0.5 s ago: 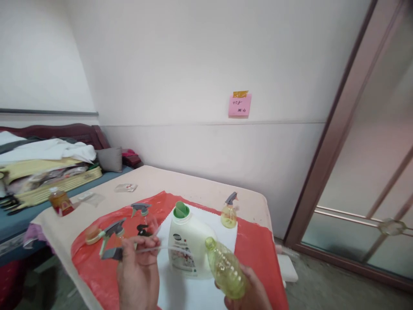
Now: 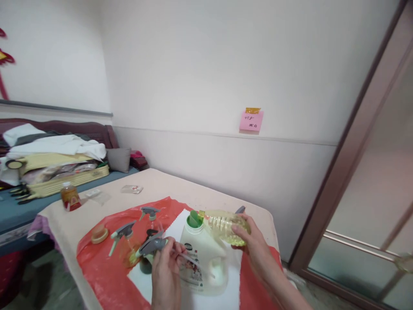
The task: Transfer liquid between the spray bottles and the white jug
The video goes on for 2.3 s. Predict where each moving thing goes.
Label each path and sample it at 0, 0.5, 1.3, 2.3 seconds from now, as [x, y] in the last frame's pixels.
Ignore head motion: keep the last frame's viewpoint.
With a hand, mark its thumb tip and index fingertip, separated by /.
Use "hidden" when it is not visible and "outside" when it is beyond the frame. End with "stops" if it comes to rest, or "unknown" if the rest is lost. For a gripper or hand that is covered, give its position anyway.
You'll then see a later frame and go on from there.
ribbed yellow spray bottle: [226, 227] [206, 201] [202, 199] [239, 273]
gray spray head with green nozzle: [151, 247] [150, 244] [150, 244] [142, 252]
left hand: [173, 237]/[174, 244] [169, 235]/[172, 244] [170, 237]/[173, 247] [158, 238]/[163, 240]
right hand: [234, 223]/[235, 216] [204, 205]/[208, 183] [198, 201]/[199, 178] [256, 269]/[251, 258]

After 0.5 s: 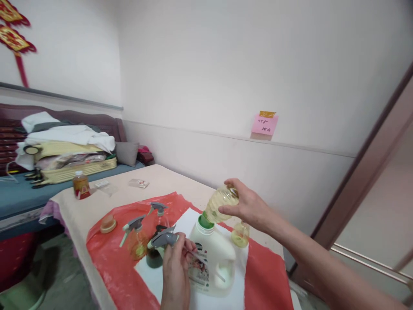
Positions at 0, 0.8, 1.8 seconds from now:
ribbed yellow spray bottle: [221, 203] [217, 201] [249, 278]
gray spray head with green nozzle: [164, 240] [164, 240] [157, 247]
left hand: [183, 233]/[185, 242] [184, 236]/[186, 245] [171, 235]/[176, 238]
right hand: [220, 207]/[223, 185] [214, 202]/[215, 179] [268, 276]/[261, 265]

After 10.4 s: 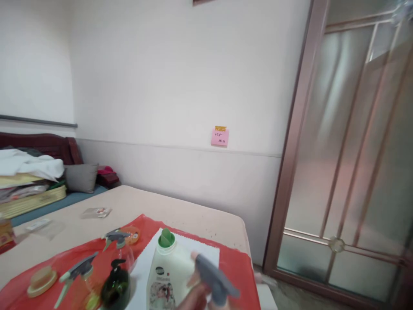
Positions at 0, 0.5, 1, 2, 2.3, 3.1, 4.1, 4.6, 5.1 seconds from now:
smooth yellow spray bottle: hidden hidden outside [210, 279] [194, 238] [169, 216] [215, 284] [206, 301] [199, 302]
gray spray head with pink nozzle: hidden hidden [159, 302] [84, 289] [89, 286] [83, 291] [94, 291] [121, 292] [146, 291]

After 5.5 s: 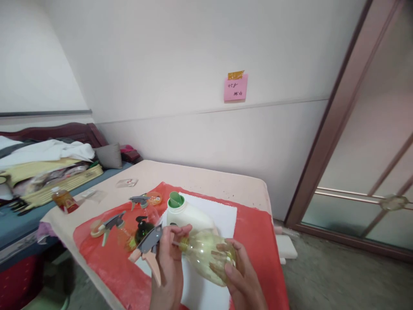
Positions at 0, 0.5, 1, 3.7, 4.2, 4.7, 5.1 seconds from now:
smooth yellow spray bottle: [209, 254] [209, 255] [214, 256] [149, 267] [141, 264] [132, 261] [126, 258]
gray spray head with pink nozzle: [149, 242] [157, 243] [160, 244] [153, 240] stops
white jug with green spout: [188, 221] [188, 221] [188, 221] [188, 221] [188, 221] [189, 232] [199, 212]
left hand: [168, 227]/[178, 229] [171, 229]/[185, 231] [174, 229]/[190, 230] [156, 239]/[152, 240] [152, 235]/[152, 219] [145, 230]/[146, 219] [140, 228]/[141, 219]
right hand: [228, 261]/[228, 241] [227, 267]/[230, 242] [229, 268]/[231, 242] [223, 247]/[222, 245] [202, 255]/[206, 238] [202, 229]/[202, 220] [210, 210]/[212, 205]

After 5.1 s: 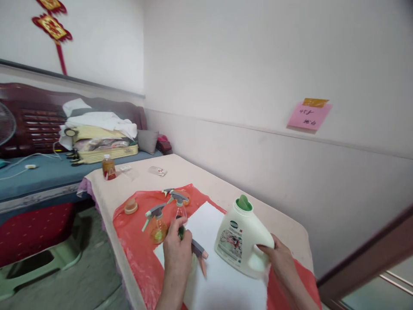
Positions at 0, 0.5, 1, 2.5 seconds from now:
smooth yellow spray bottle: [190, 267] [190, 267] [197, 238] [209, 234]
gray spray head with pink nozzle: [198, 251] [198, 251] [207, 220] [210, 214]
left hand: [187, 231]/[187, 221] [173, 225]/[172, 217] [167, 223]/[166, 216] [279, 307]/outside
right hand: [259, 244]/[259, 237] [250, 263]/[254, 248] [210, 224]/[205, 215] [274, 301]/[264, 287]

